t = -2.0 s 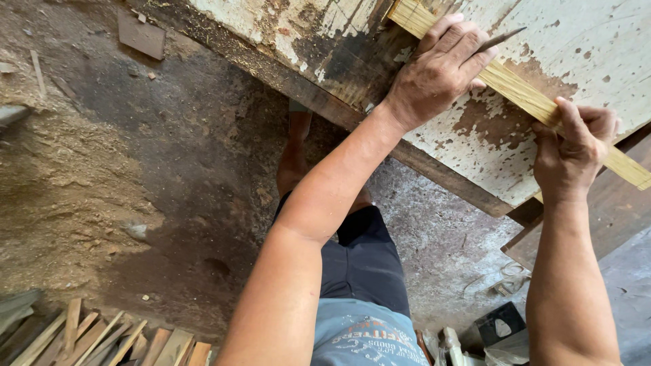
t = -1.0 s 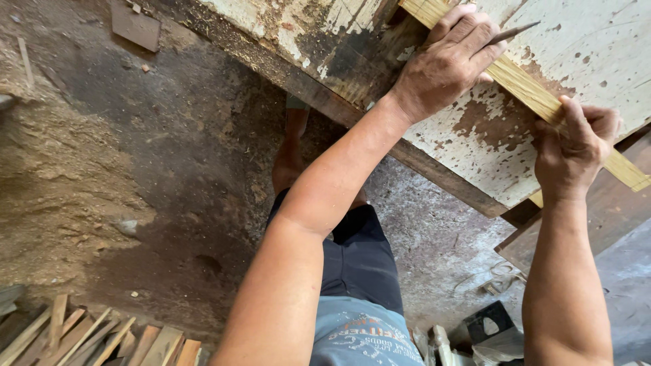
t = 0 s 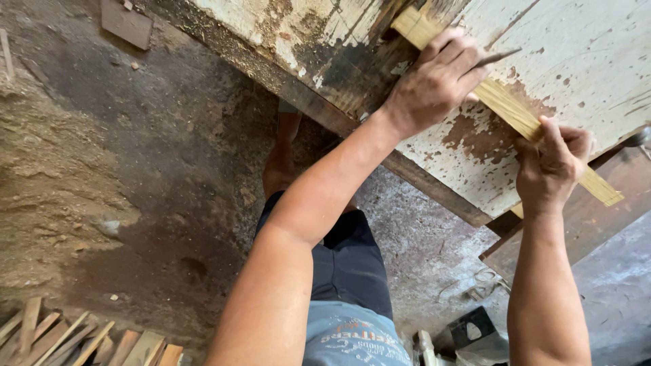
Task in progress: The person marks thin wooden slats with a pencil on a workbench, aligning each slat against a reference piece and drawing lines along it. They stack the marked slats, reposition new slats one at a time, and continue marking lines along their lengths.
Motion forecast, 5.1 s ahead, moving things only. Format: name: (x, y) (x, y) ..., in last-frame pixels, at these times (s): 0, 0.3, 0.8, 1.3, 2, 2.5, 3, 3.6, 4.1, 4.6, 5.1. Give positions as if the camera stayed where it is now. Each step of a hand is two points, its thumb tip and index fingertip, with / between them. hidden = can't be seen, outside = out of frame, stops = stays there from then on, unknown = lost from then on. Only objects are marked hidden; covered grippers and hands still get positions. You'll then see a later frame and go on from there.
pencil: (494, 58) (500, 55) (511, 45) (507, 48) (485, 69) (491, 64) (496, 61) (507, 52) (520, 40) (444, 134) (386, 115)
thin pale wooden slat: (507, 107) (509, 105) (517, 97) (512, 101) (497, 115) (498, 110) (502, 109) (510, 102) (520, 95) (470, 172) (471, 188)
left hand: (484, 84)/(489, 62) (483, 92)/(491, 65) (486, 88)/(504, 54) (492, 75)/(498, 55) (469, 93)/(478, 75) (476, 87)/(483, 70) (477, 90)/(486, 68) (482, 89)/(500, 58) (496, 72)/(511, 48) (437, 160)/(445, 138) (410, 166)/(405, 143)
right hand: (530, 146)/(539, 125) (532, 149)/(542, 124) (540, 148)/(552, 121) (534, 141)/(546, 120) (515, 150)/(530, 130) (517, 150)/(534, 128) (521, 149)/(536, 127) (534, 147)/(547, 125) (538, 147)/(554, 122) unknown

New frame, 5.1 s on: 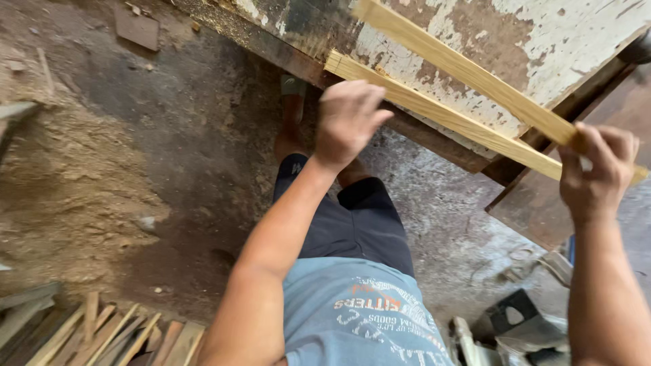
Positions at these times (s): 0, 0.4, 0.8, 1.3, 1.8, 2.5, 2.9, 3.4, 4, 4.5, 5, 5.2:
pencil: (357, 58) (303, 46) (296, 37) (307, 37) (304, 38) (410, 83) (470, 108) (463, 90) (465, 86) (483, 98) (499, 110) (485, 105)
thin pale wooden slat: (448, 119) (450, 120) (457, 111) (455, 104) (450, 108) (436, 126) (432, 129) (461, 136) (458, 134) (458, 135) (439, 120) (428, 113)
thin pale wooden slat: (496, 89) (469, 94) (469, 94) (468, 89) (463, 93) (446, 107) (463, 113) (498, 130) (500, 131) (509, 133) (444, 105) (431, 101)
left hand: (386, 106)/(373, 80) (350, 74)/(322, 43) (339, 66)/(321, 40) (342, 62)/(326, 35) (335, 68)/(322, 45) (365, 105)/(348, 70) (444, 143)/(482, 111) (434, 135)/(475, 105) (435, 134)/(472, 104) (438, 136)/(471, 106) (476, 120)/(491, 107) (432, 89)/(437, 80)
right hand: (569, 156)/(576, 143) (567, 157)/(588, 148) (577, 168)/(580, 164) (594, 155)/(605, 144) (591, 156)/(596, 151) (569, 170)/(577, 163) (531, 169)/(553, 158) (528, 165)/(546, 156) (536, 165)/(554, 154) (557, 172)/(571, 164) (500, 157)/(511, 132) (505, 158)/(517, 134)

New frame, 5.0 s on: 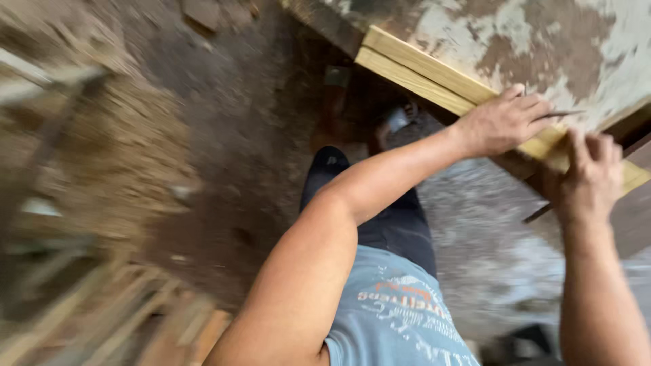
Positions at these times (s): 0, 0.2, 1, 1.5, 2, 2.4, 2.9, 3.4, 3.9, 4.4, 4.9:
pencil: (557, 115) (543, 107) (493, 80) (457, 61) (412, 52) (378, 45) (339, 38) (347, 39) (327, 30) (306, 21) (305, 12)
thin pale wooden slat: (488, 120) (479, 112) (479, 121) (472, 122) (485, 127) (485, 127) (480, 116) (478, 113) (441, 121) (445, 111) (451, 111)
thin pale wooden slat: (498, 102) (496, 96) (495, 105) (505, 110) (597, 115) (576, 142) (493, 97) (472, 97) (473, 104) (487, 108) (487, 107)
left hand: (530, 123)/(548, 111) (487, 86)/(494, 76) (453, 104)/(467, 82) (448, 120)/(477, 70) (623, 132)/outside (495, 180)/(507, 143) (378, 66)/(357, 40) (382, 63)/(363, 36) (359, 62)/(350, 41) (330, 44)/(321, 22) (326, 45)/(316, 24)
right hand: (550, 166)/(567, 140) (556, 168)/(574, 143) (538, 166)/(583, 144) (613, 173)/(616, 165) unknown

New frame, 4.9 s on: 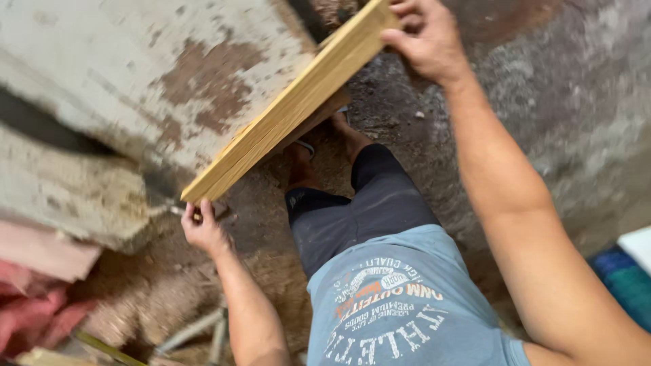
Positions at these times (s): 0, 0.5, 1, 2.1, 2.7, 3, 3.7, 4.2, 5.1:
pencil: (179, 211) (189, 195) (195, 192) (207, 71) (171, 82) (165, 83) (159, 71) stops
thin pale wooden slat: (295, 108) (310, 102) (287, 111) (275, 137) stops
thin pale wooden slat: (284, 97) (289, 97) (275, 95) (238, 80) (227, 62) (222, 62) (217, 51) stops
left hand: (205, 202)/(193, 201) (218, 186)/(205, 188) (217, 184)/(205, 187) (232, 81)/(206, 78) (187, 92)/(176, 88) (183, 94)/(169, 88) (190, 84)/(164, 79) (186, 79)/(163, 75) (182, 76)/(162, 76)
right hand: (386, 37)/(393, 13) outside outside (358, 9)/outside outside outside outside outside outside

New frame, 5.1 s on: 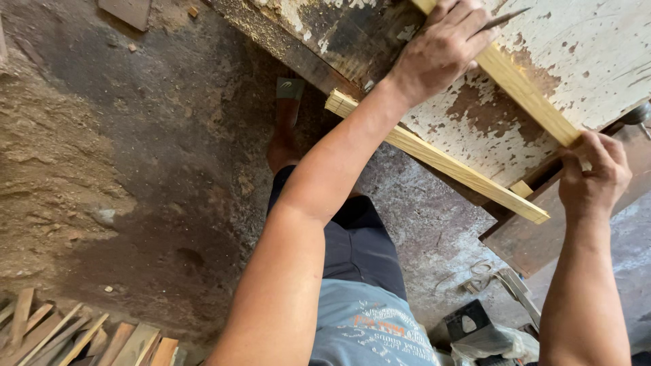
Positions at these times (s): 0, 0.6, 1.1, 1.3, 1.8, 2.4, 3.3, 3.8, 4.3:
pencil: (503, 19) (508, 15) (516, 8) (520, 5) (470, 62) (426, 113) (311, 87) (308, 78) (307, 77)
thin pale wooden slat: (503, 71) (506, 68) (513, 63) (516, 62) (517, 69) (450, 141) (451, 138) (448, 139) (455, 142)
left hand: (486, 45)/(496, 25) (478, 54)/(496, 27) (490, 43)/(505, 20) (495, 37)/(513, 14) unknown
right hand: (567, 155)/(580, 142) (569, 156)/(582, 139) (573, 149)/(587, 134) (575, 151)/(589, 133) (578, 163)/(587, 146) (490, 194)/(508, 160) (556, 208)/(556, 200) (553, 208)/(551, 204) (535, 199)/(559, 196)

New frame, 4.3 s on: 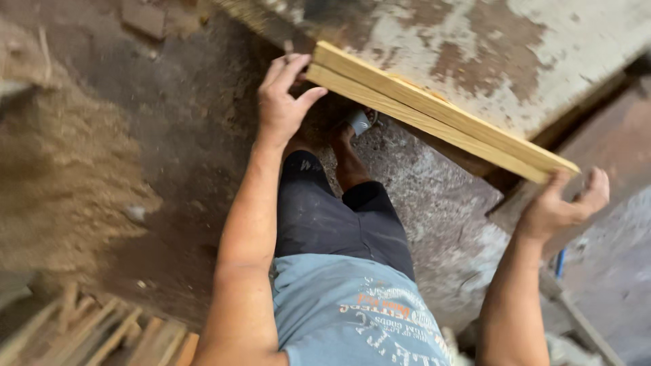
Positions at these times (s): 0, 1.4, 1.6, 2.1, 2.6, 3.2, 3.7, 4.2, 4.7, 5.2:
pencil: (288, 49) hidden hidden (380, 56) (376, 48) (412, 112) (439, 161) (444, 105) (449, 44) outside
thin pale wooden slat: (429, 124) (425, 123) (434, 125) (407, 115) (448, 129) (491, 172) (550, 210) (599, 190) stops
thin pale wooden slat: (444, 108) (436, 106) (447, 113) (424, 101) (469, 119) (500, 160) (551, 155) (567, 93) (503, 86) (502, 53)
left hand: (324, 91)/(306, 56) (335, 96)/(324, 70) (386, 126)/(402, 83) (358, 104)/(391, 71) (351, 100)/(383, 65) (401, 192)/(420, 162) (437, 192)/(438, 178) (453, 198)/(449, 180) (431, 66)/(457, 39) (452, 25)/outside
right hand: (540, 167)/(566, 162) (414, 127)/(420, 96) (402, 127)/(410, 93) (522, 169)/(545, 172) (526, 171)/(542, 166) (516, 175)/(518, 170) (602, 193)/(594, 192) (512, 143)/(570, 116) (475, 105)/(492, 66) (536, 102)/(544, 79)

